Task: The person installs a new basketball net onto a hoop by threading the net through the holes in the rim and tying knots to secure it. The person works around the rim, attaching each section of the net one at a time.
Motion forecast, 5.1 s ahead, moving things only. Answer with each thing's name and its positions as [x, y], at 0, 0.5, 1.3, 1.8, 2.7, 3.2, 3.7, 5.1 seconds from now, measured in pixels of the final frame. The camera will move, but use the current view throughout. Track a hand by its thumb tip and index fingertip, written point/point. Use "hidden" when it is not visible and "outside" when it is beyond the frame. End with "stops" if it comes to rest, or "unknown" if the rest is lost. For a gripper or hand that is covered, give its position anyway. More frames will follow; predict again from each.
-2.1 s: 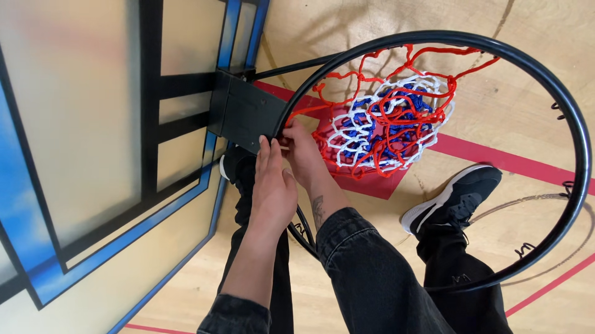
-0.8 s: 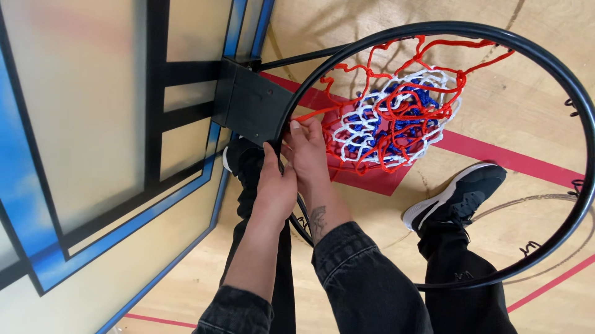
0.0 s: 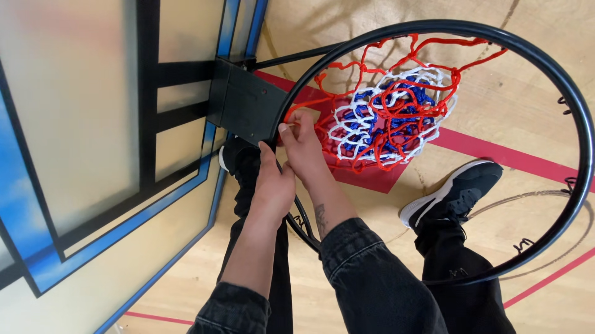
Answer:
left hand: [283, 165]/[262, 145] [288, 160]/[260, 143] [292, 148]/[264, 139] [293, 146]/[263, 138] [295, 149]/[265, 139] [294, 146]/[262, 138] stops
right hand: [283, 126]/[287, 121] [293, 122]/[291, 126] [320, 67]/[320, 63] [324, 71]/[326, 64] [323, 69]/[323, 59] [329, 63]/[332, 63] [336, 57]/[334, 56] [335, 77]/[328, 75]

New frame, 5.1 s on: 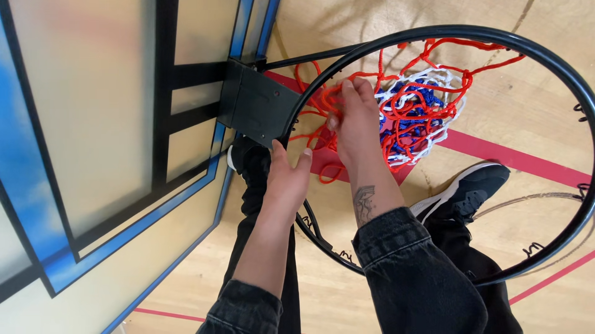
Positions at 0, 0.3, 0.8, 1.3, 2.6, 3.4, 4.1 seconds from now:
red, white and blue basketball net: [397, 110] [398, 110] [398, 109] [398, 110] [384, 111] stops
left hand: [305, 149]/[275, 141] [306, 149]/[275, 143] [306, 148]/[275, 141] [306, 146]/[275, 142] [313, 140]/[274, 139] [316, 142]/[273, 141] [301, 148]/[262, 143]
right hand: [349, 84]/[341, 82] [336, 80]/[339, 75] [336, 82]/[338, 74] [336, 79]/[334, 75] [416, 38]/[417, 51] [414, 45]/[422, 51] [416, 38]/[415, 44]

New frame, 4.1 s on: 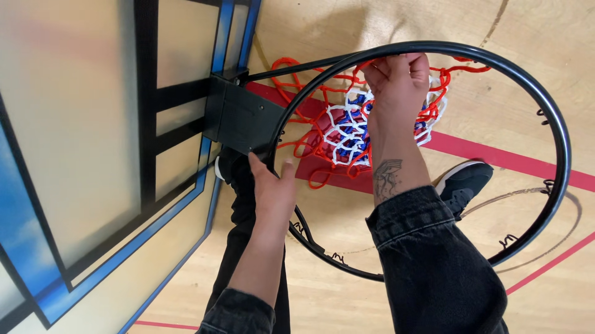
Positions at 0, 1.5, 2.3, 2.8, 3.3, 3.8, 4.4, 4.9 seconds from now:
red, white and blue basketball net: [363, 122] [362, 124] [363, 121] [362, 122] [356, 122] [353, 124] [357, 123] [349, 127]
left hand: [287, 159]/[249, 155] [273, 162]/[263, 160] [276, 158]/[263, 159] [278, 158]/[264, 157] [279, 157]/[257, 162] stops
right hand: [392, 51]/[391, 57] [396, 53]/[394, 58] [395, 53]/[390, 49] [392, 55]/[394, 55] [383, 62]/[392, 41] [385, 58]/[397, 40] [386, 59]/[399, 64] [372, 74]/[396, 58]

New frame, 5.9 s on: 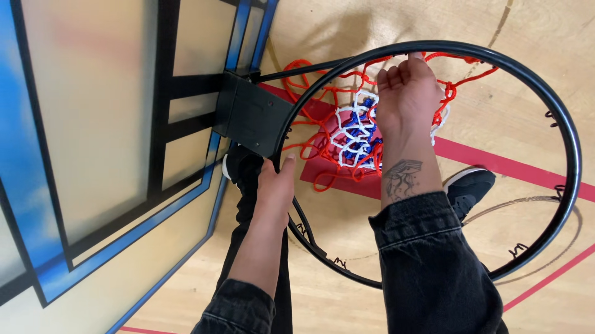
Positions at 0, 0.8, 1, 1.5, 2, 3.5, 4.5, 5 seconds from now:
red, white and blue basketball net: [368, 122] [363, 122] [362, 122] [359, 123] [359, 120] [395, 122] [406, 123] [398, 123]
left hand: [291, 154]/[266, 159] [292, 153]/[266, 158] [294, 153]/[270, 162] [294, 152]/[270, 162] [291, 152]/[266, 158] [482, 61]/[475, 59] [484, 68]/[481, 73] [475, 69]/[478, 67]
right hand: [412, 56]/[408, 62] [400, 70]/[395, 71] [399, 72]/[392, 72] [392, 77]/[384, 75] [381, 62]/[373, 66] [515, 78]/[501, 63] [521, 84]/[495, 71] [517, 85]/[490, 72]

